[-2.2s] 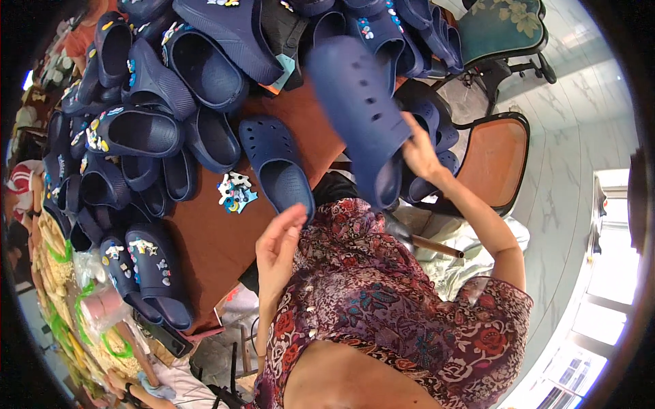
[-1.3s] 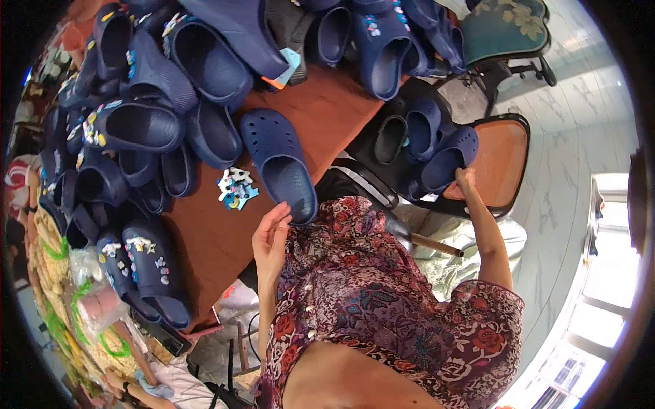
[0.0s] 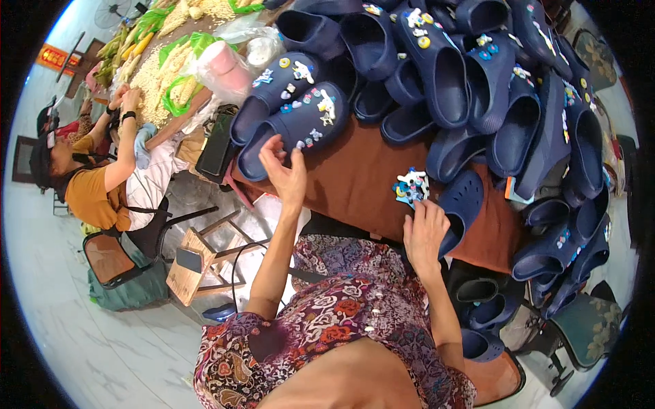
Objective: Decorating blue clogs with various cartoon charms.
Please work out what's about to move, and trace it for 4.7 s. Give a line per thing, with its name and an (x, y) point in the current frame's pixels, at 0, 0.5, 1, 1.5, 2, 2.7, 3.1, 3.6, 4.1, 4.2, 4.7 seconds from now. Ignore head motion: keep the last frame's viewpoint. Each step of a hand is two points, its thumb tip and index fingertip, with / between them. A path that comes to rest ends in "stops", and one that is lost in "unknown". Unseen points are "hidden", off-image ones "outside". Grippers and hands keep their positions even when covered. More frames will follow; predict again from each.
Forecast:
navy clog with flower and heart charms: (294, 130) (313, 151) (349, 189) (349, 190) (351, 198) stops
small pale star charm: (327, 119) (341, 132) (387, 182) (386, 184) (387, 190) (388, 191) (389, 188) (394, 189) hidden hidden hidden
white cartoon dog charm with yellow detail: (325, 102) (339, 117) (387, 165) (387, 167) (387, 173) stops
small pink lettered charm: (315, 93) (328, 107) (378, 153) (376, 154) (375, 162) stops
small red and white swirl charm: (307, 99) (319, 114) (369, 159) (368, 160) (367, 169) stops
small blue and white cartoon charm: (316, 134) (332, 150) (375, 197) (375, 198) (377, 208) stops
small round pink and blue charm: (309, 141) (325, 158) (368, 203) (368, 206) (371, 215) stops
pale heart charm: (300, 145) (316, 161) (360, 207) (360, 210) (363, 221) (363, 221) (364, 219) (365, 217) (365, 218) stops
blue flower charm: (287, 107) (299, 126) (348, 167) (348, 169) (347, 180) (346, 180) (346, 179) (347, 178) (347, 178) (346, 179) (346, 184)
pale heart charm: (297, 104) (309, 121) (359, 163) (358, 166) (357, 176) (356, 176) (357, 175) (357, 173) (357, 174) (356, 174) (356, 179)
left hand: (294, 152)/(277, 139) (306, 161)/(299, 152) (352, 205)/(348, 191) (361, 190)/(368, 184) (358, 205)/(368, 194) (354, 208)/(366, 194) (353, 207)/(365, 193) (356, 203)/(366, 191) (352, 191)/(362, 180) (350, 188)/(362, 177) (353, 203)/(366, 187)
right hand: (411, 218)/(417, 203) (415, 209)/(417, 203) (406, 199)/(411, 192) (391, 196)/(398, 190) (385, 194)/(399, 193) (379, 193)/(398, 192) (384, 190)/(399, 189) (394, 198)/(400, 192) (421, 195)/(424, 188) (418, 192)/(422, 186) (386, 184)/(397, 169)

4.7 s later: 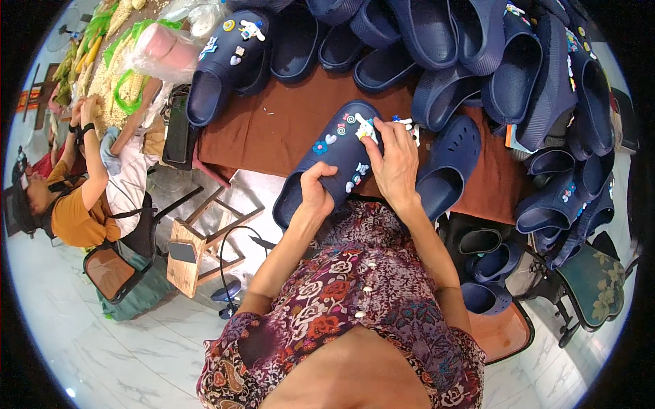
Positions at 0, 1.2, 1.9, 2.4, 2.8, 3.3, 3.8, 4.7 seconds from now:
white cartoon dog charm with yellow detail: (365, 128) (398, 133) (399, 127) hidden hidden hidden hidden hidden
small pink lettered charm: (349, 118) (348, 122) (347, 118) (367, 130) (372, 136) (369, 140) (390, 150) hidden
small red and white swirl charm: (341, 128) (340, 134) (339, 130) (358, 140) (363, 143) (360, 145) (349, 141) (372, 148)
blue flower charm: (319, 147) (320, 157) (320, 152) (337, 160) (341, 162) (336, 166) (328, 161) (349, 172)
pale heart charm: (331, 139) (330, 146) (329, 141) (346, 149) (351, 152) (348, 155) (338, 151) (359, 161)
left hand: (332, 166)/(345, 145) (338, 182)/(342, 160) (338, 174)/(348, 155) (351, 188)/(347, 157) (356, 191)/(352, 159) (350, 190)/(350, 166) (343, 186)/(343, 166) (363, 197)/(361, 172)
right hand: (367, 140)/(378, 121) (394, 144)/(402, 135) (389, 152)/(395, 145) (374, 138)/(372, 123) (375, 139)/(383, 130) (372, 141)/(380, 136) (390, 151)/(398, 147) (365, 152)/(383, 158)

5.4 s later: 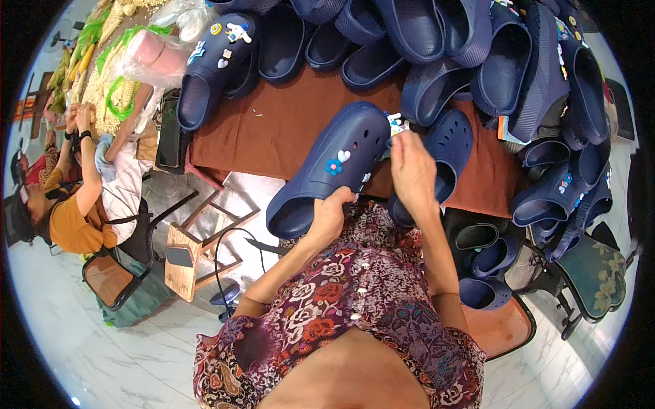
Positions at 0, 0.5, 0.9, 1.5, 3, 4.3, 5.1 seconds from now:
small blue and white cartoon charm: (366, 178) (353, 172) (359, 172) (359, 166) (392, 137) hidden hidden
pale heart charm: hidden (343, 192) (349, 191) (348, 185) (350, 181) (346, 180) (347, 175)
blue flower charm: (334, 167) (308, 158) (314, 156) (314, 150) (311, 151) (304, 153) (305, 148)
pale heart charm: (344, 155) (317, 147) (324, 147) (323, 140) (318, 140) (310, 141) (312, 138)
left hand: (349, 193)/(348, 171) (326, 175)/(332, 160) (329, 171)/(332, 156) (339, 171)/(339, 158) (344, 174)/(335, 159) (340, 176)/(331, 162) (337, 173)/(332, 162)
right hand: (394, 141)/(397, 143) (402, 140)/(401, 138) (403, 135)/(404, 133) (359, 169)/(370, 160) (390, 140)/(398, 135) (361, 170)/(366, 170) (372, 158)/(385, 157)

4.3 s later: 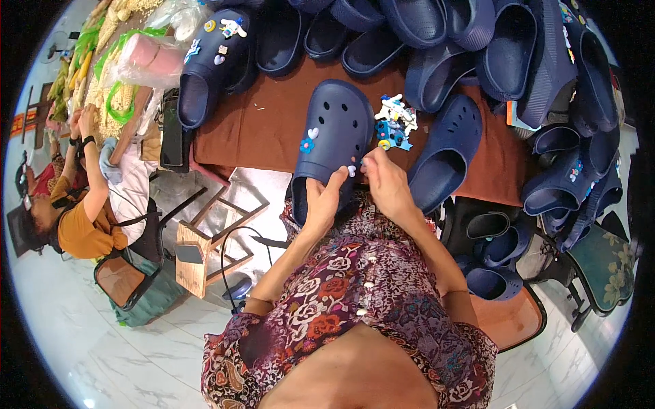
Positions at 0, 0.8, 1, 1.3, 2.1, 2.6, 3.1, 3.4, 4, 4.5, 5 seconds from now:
navy clog with flower and heart charms: (332, 150) (331, 151) (333, 149) (332, 151) (332, 150) (330, 149) (320, 159) (318, 157) (312, 156) (310, 155) (312, 162)
pale heart charm: (351, 171) (352, 166) (353, 166) (354, 166) (397, 122) hidden hidden hidden hidden hidden hidden
blue flower charm: (307, 145) (309, 140) (308, 142) (308, 143) (311, 138) (314, 145) (327, 158) (326, 161) (389, 117) hidden hidden
pale heart charm: (313, 133) (314, 129) (314, 130) (314, 131) (317, 125) (321, 133) (332, 142) (340, 148) (331, 143) (337, 144) (353, 149)
left hand: (345, 168)/(335, 153) (342, 164)/(336, 153) (337, 165)/(338, 157) (337, 168)/(337, 159) (316, 151)/(329, 143) (309, 151)/(325, 138) (321, 167)/(326, 157) (321, 173)/(324, 163) (315, 166)/(322, 159) (319, 169)/(320, 155) (337, 178)/(334, 159)
right hand: (367, 160)/(372, 161) (377, 148)/(390, 147) (350, 168)/(367, 169) (347, 168)/(364, 168) (405, 131)/(404, 122) (375, 140)/(376, 130) (337, 167)/(331, 148) (334, 170)/(326, 151) (389, 123)/(388, 118) (380, 132)/(392, 130) (345, 151)/(364, 153)

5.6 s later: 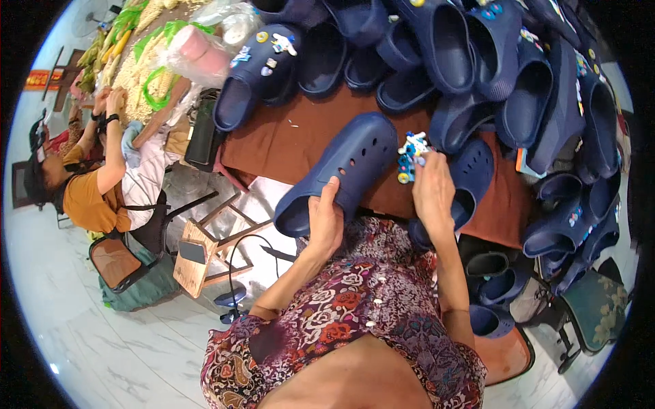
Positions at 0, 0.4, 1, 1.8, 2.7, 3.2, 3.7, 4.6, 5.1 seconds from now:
navy clog with flower and heart charms: (338, 174) (334, 178) (400, 152) (495, 239) (489, 220) (495, 223) stops
navy clog with Alice charm: (254, 75) (254, 75) (254, 75) (254, 75) (262, 81) (336, 165) (351, 179) (355, 181) (355, 184)
white and blue cartoon dog charm: (283, 44) (283, 44) (283, 44) (283, 44) (285, 52) (372, 139) (387, 155) (396, 161) (396, 164)
round yellow charm: (262, 37) (262, 37) (262, 37) (262, 37) (265, 46) (350, 128) (363, 144) (371, 149) (373, 150)
small square white charm: (271, 62) (271, 62) (271, 62) (271, 62) (273, 71) (356, 156) (375, 175) (384, 184) (384, 186)
left hand: (333, 178)/(339, 167) (326, 176)/(338, 166) (362, 171)/(377, 154) (356, 166)/(363, 149) (258, 94)/(255, 92) (335, 175)/(331, 172) (352, 173)/(361, 168) (363, 191)/(369, 175) (364, 193)/(368, 180)
right hand: (419, 164)/(425, 160) (417, 168)/(425, 156) (374, 212)/(415, 177) (487, 266)/(498, 258) (498, 248)/(510, 245) (416, 200)/(422, 179) (394, 168)/(408, 149) (387, 164)/(406, 159) (387, 164)/(406, 161)

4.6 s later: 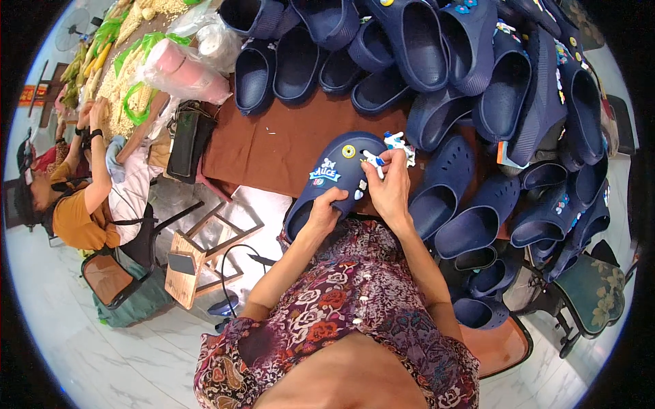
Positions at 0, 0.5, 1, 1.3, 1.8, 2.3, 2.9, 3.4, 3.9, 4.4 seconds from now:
navy clog with Alice charm: (335, 184) (334, 187) (324, 185) (325, 187) (324, 195) (323, 196) (323, 191) (330, 186) stops
white and blue cartoon dog charm: (374, 162) (374, 165) (388, 166) (393, 145) hidden hidden hidden hidden hidden hidden
round yellow charm: (348, 151) (349, 153) (334, 149) (336, 151) (364, 165) (367, 168) (403, 157) hidden hidden hidden
left hand: (343, 193)/(349, 177) (344, 195)/(348, 182) (337, 194)/(338, 183) (340, 194)/(338, 182) (358, 208)/(358, 198) (357, 210)/(352, 198) (347, 195)/(342, 186) (333, 180)/(336, 176) (338, 190)/(337, 182) (339, 190)/(336, 183)
right hand: (366, 165)/(384, 158) (365, 165)/(384, 160) (383, 171)/(395, 165) (397, 166)/(400, 156) (351, 168)/(373, 170) (367, 168)/(371, 169) (402, 161)/(408, 154) (354, 184)/(370, 189) (353, 182)/(367, 188) (358, 185)/(365, 185)

